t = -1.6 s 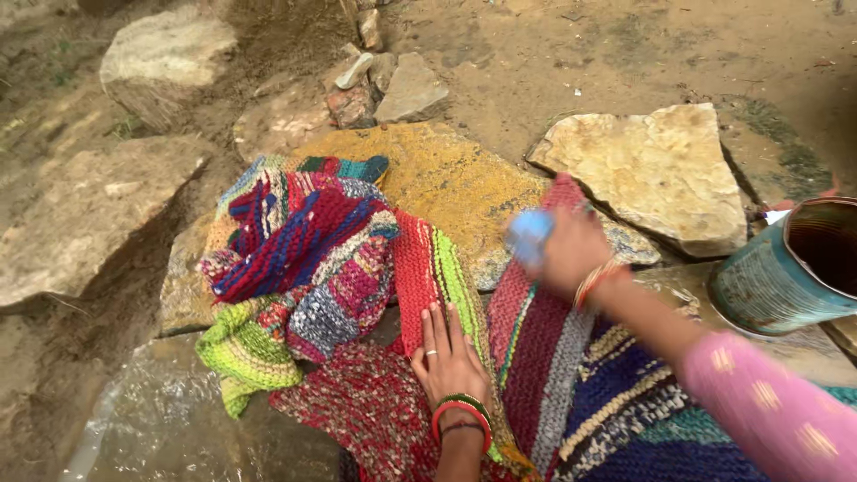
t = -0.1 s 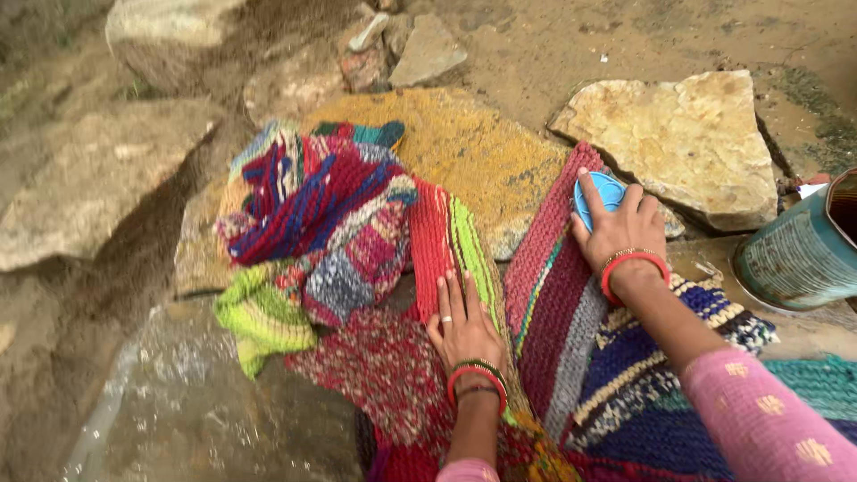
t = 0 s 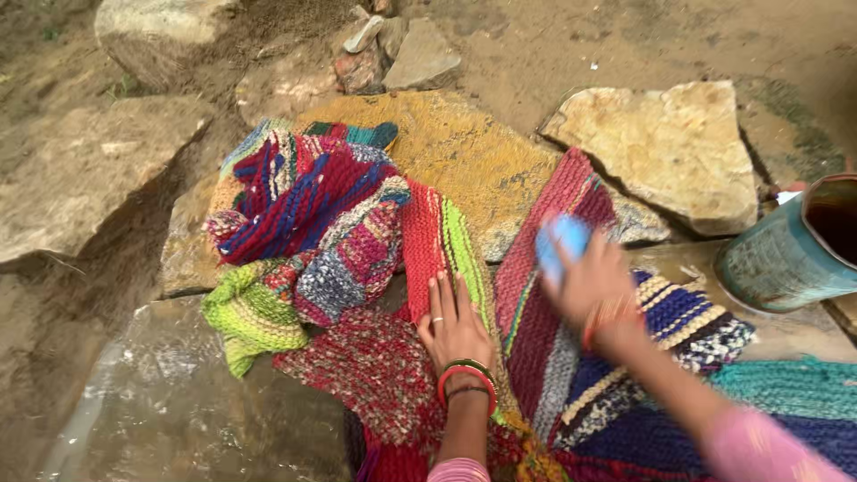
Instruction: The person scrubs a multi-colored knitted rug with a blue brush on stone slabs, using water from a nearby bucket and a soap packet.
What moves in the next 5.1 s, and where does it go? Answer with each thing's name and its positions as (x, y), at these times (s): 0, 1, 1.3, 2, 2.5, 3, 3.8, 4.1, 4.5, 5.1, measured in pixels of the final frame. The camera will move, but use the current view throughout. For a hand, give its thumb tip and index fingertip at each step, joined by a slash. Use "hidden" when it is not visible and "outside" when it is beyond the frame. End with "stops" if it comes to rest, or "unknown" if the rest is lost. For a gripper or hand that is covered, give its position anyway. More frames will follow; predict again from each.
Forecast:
blue scrub brush: (562, 245) (529, 243) (511, 253) (520, 289) (587, 182) (590, 186) (595, 174) (512, 326) (539, 194) (578, 171)
right hand: (549, 267)/(555, 224) (533, 274)/(514, 239) (505, 280)/(497, 237) (515, 323)/(501, 281) (563, 207)/(570, 168) (577, 212)/(595, 173) (567, 196)/(577, 155) (515, 353)/(491, 303) (522, 222)/(530, 183) (559, 191)/(570, 158)

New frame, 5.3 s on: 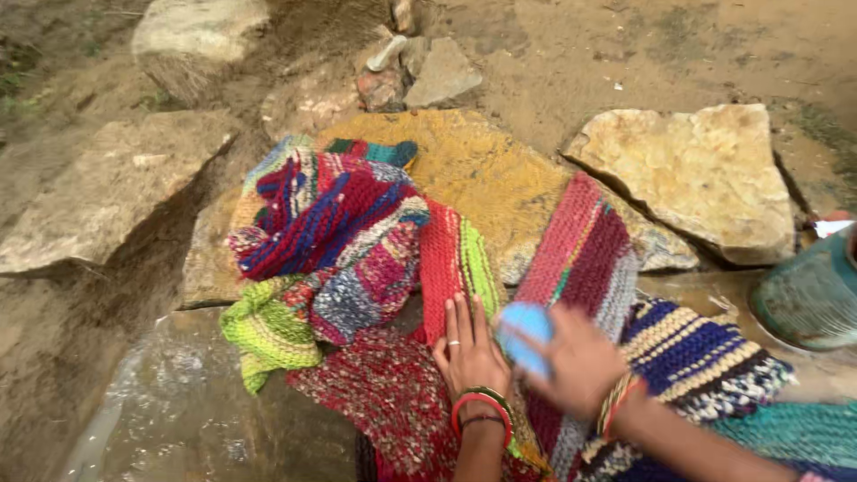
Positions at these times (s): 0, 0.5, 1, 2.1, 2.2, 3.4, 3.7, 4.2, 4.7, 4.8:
blue scrub brush: (526, 336) (553, 270) (595, 241) (805, 413) (842, 437) (545, 404) (558, 272) (545, 391) (549, 352) (554, 414)
multi-colored knitted rug with pointed flaps: (556, 402) (557, 411) (558, 414) (609, 467) (623, 470) (591, 450) (584, 449) (579, 451) (584, 455) (586, 459)
left hand: (486, 335)/(474, 300) (486, 344)/(472, 301) (485, 329)/(473, 295) (681, 455)/(611, 354) (700, 478)/(641, 367) (496, 380)/(490, 352) (501, 383)/(490, 361) (505, 382)/(494, 363) stops
right hand: (526, 365)/(508, 320) (540, 292)/(538, 248) (569, 263)/(575, 214) (760, 430)/(764, 379) (791, 456)/(792, 398) (533, 429)/(517, 364) (547, 289)/(542, 246) (541, 428)/(509, 369) (542, 380)/(528, 324) (549, 428)/(519, 367)

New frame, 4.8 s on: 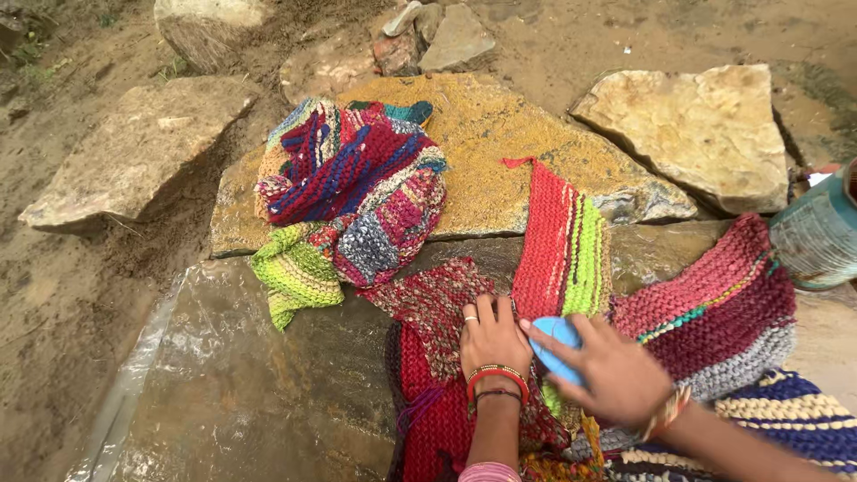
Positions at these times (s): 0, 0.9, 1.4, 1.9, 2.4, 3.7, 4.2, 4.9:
blue scrub brush: (556, 348) (563, 232) (560, 348) (548, 251) (576, 187) (571, 192) (545, 287) (547, 286)
right hand: (550, 360)/(523, 307) (550, 249)/(541, 208) (552, 371)/(523, 307) (539, 272)/(539, 223) (558, 210)/(554, 159) (559, 214)/(555, 171) (543, 312)/(517, 268) (544, 315)/(520, 273)

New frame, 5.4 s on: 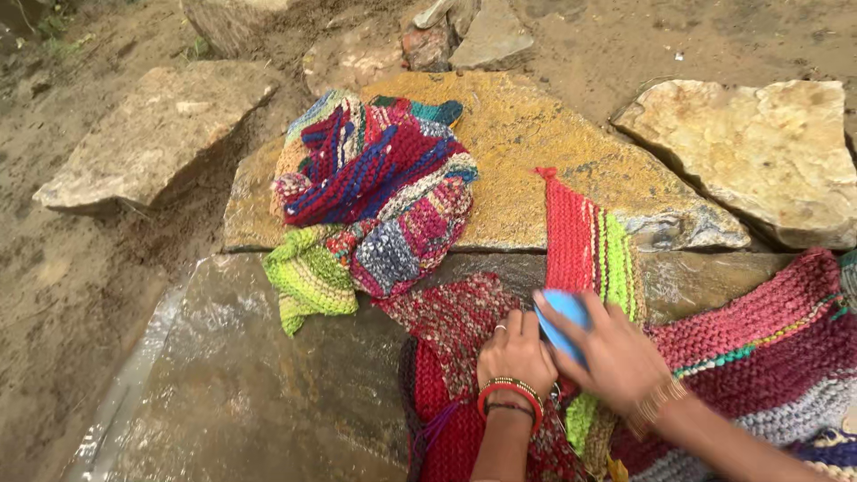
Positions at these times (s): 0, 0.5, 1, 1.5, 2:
blue scrub brush: (564, 324) (564, 185) (576, 237) (583, 359) (563, 256)
right hand: (557, 351)/(538, 295) (547, 206)/(546, 166) (569, 262)/(556, 220) (578, 385)/(551, 321) (554, 282)/(547, 236)

